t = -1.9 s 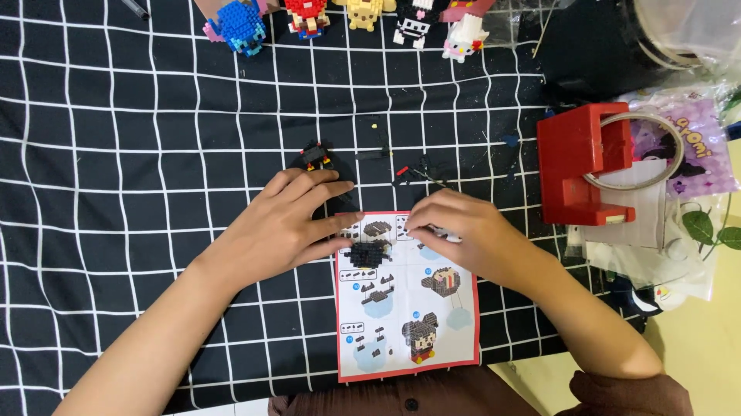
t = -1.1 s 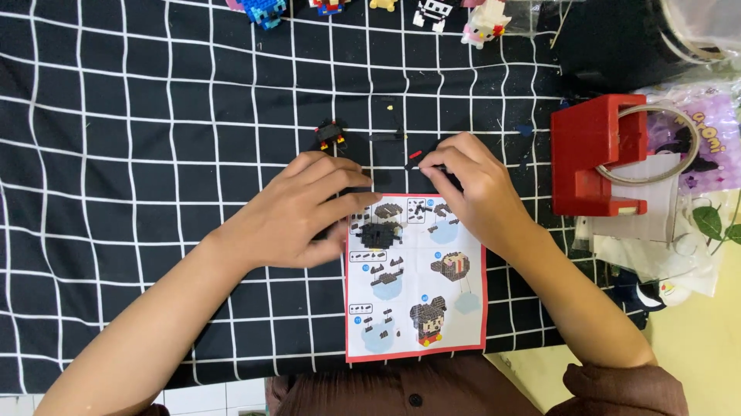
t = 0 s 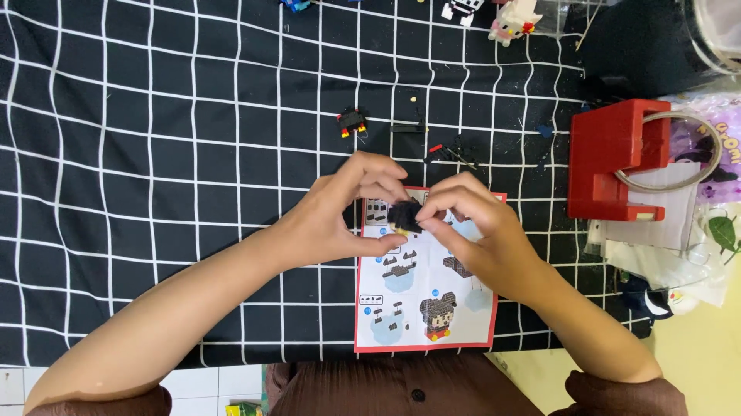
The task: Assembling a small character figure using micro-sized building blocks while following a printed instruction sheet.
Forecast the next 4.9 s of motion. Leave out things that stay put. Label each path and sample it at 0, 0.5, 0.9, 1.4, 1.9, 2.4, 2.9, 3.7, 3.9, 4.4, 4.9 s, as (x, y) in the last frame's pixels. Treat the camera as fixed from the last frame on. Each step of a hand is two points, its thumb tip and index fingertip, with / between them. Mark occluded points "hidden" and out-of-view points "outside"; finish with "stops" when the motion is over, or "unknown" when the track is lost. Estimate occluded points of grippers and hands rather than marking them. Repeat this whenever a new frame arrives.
black and tan brick figure head: (404, 216) (414, 214) (414, 211) (410, 210) (406, 216) (406, 231) (411, 257) (407, 263) (405, 263) (407, 251) (405, 196)
tiny black brick: (425, 209) (436, 198) (427, 200) (422, 199) (419, 207) (422, 236) (427, 263) hidden hidden hidden hidden
left hand: (402, 244)/(404, 175) (405, 233)/(408, 191) (408, 231)/(414, 194) (410, 230)/(414, 198) (407, 234)/(417, 204) (402, 250)/(418, 234) (405, 285)/(423, 257) (399, 272)/(423, 249) (402, 268)/(421, 246) (403, 243)/(421, 227) (401, 178)/(414, 175)
right hand: (426, 221)/(419, 215) (441, 201)/(434, 198) (430, 201)/(424, 200) (427, 202)/(421, 199) (426, 212)/(419, 205) (424, 236)/(422, 229) (429, 261)/(428, 258) (421, 278)/(422, 256) (413, 272)/(415, 256) (418, 251)/(415, 238) (428, 197)/(423, 179)

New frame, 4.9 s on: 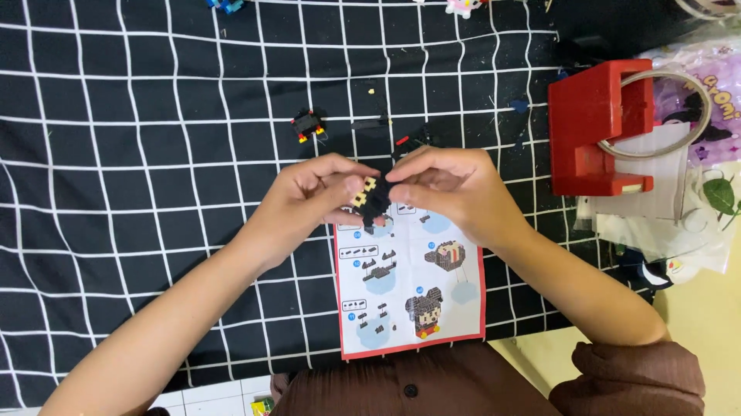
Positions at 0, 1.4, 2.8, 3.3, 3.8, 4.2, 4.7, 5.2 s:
black and tan brick figure head: (372, 199) (367, 206) (364, 213) (362, 208) (363, 211) (363, 213) (289, 186) (379, 287)
left hand: (361, 183)/(379, 175) (352, 191)/(373, 179) (356, 212)/(366, 190) (351, 203)/(364, 182) (351, 206)/(363, 185) (350, 207)/(362, 186) (292, 196)/(308, 158) (377, 309)/(396, 286)
right hand: (394, 198)/(387, 179) (395, 195)/(377, 187) (393, 199)/(371, 209) (384, 199)/(374, 194) (384, 202)/(376, 201) (384, 208)/(374, 202) (466, 305)/(445, 334) (457, 313)/(431, 298)

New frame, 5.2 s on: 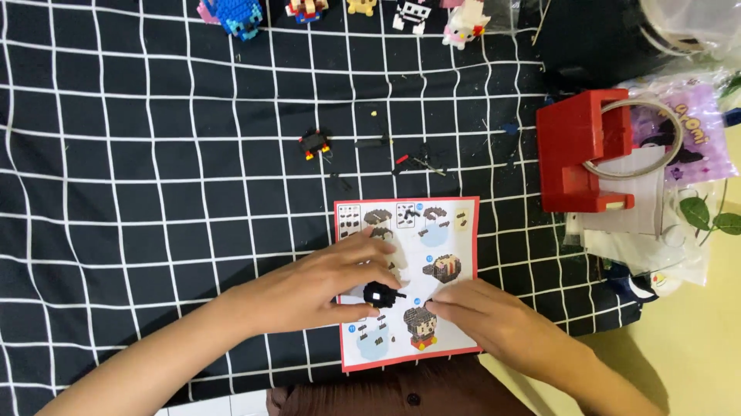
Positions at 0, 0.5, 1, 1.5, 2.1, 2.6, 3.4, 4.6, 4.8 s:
black and tan brick figure head: (380, 295) (383, 297) (380, 294) (385, 277) (375, 241) (374, 246) stops
tiny black brick: hidden hidden hidden hidden hidden hidden hidden (428, 180) (416, 225)
left hand: (378, 316)/(396, 294) (374, 315)/(401, 290) (369, 314)/(396, 287) (378, 300)/(393, 268) (370, 268)/(372, 234) (371, 270)/(372, 238) (358, 233)/(353, 176) (368, 268)/(368, 234) (367, 266)/(367, 235)
right hand: (454, 323)/(429, 308) (439, 283)/(419, 262) (421, 222)/(410, 197) (435, 210)/(419, 188) (434, 197)/(430, 197) (448, 185)/(435, 155) (445, 187)/(434, 165) (430, 196)/(431, 185) (429, 240)/(414, 225)

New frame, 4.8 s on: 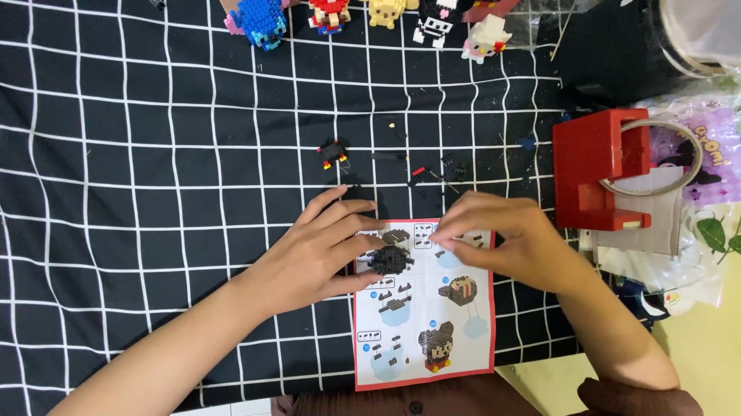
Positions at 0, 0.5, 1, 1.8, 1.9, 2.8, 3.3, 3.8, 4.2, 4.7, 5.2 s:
black and tan brick figure head: (390, 260) (372, 251) (371, 240) (374, 243) (374, 243) (371, 240) (356, 250) (380, 261) (390, 256) (395, 252) (389, 248)
tiny black brick: (433, 239) (426, 255) (396, 251) (391, 255) (391, 254) hidden hidden hidden hidden hidden hidden
left hand: (382, 279)/(383, 247) (368, 273)/(370, 235) (358, 248)/(378, 214) (361, 252)/(381, 218) (362, 252)/(382, 220) (364, 252)/(375, 223) (369, 268)/(377, 212) (387, 282)/(386, 263) (388, 270)/(392, 258) (390, 274)/(389, 256) (391, 276)/(387, 250)
right hand: (445, 254)/(431, 240) (433, 258)/(424, 249) (408, 251)/(400, 259) (407, 261)/(401, 267) (407, 261)/(403, 263) (401, 258)/(401, 268) (486, 211)/(486, 211) (463, 221)/(454, 208) (450, 212)/(437, 202) (451, 224)/(431, 200) (467, 191)/(468, 159)

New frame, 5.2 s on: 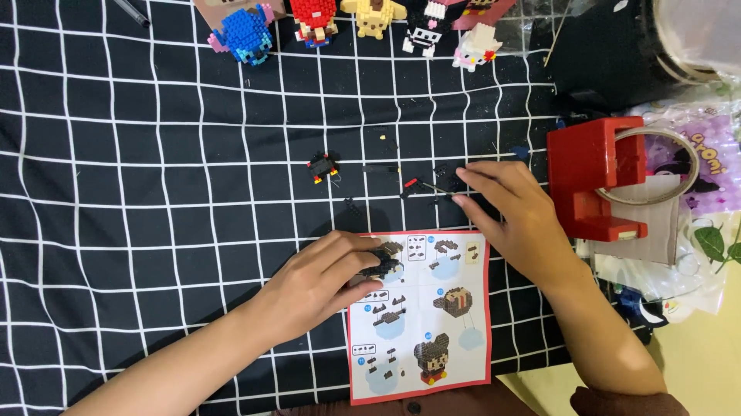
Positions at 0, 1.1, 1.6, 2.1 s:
left hand: (382, 292)/(377, 266) (376, 282)/(382, 258) (379, 286)/(382, 256) (373, 279)/(370, 235)
right hand: (459, 203)/(459, 171) (462, 205)/(457, 187) (472, 204)/(473, 191) (469, 218)/(455, 210)

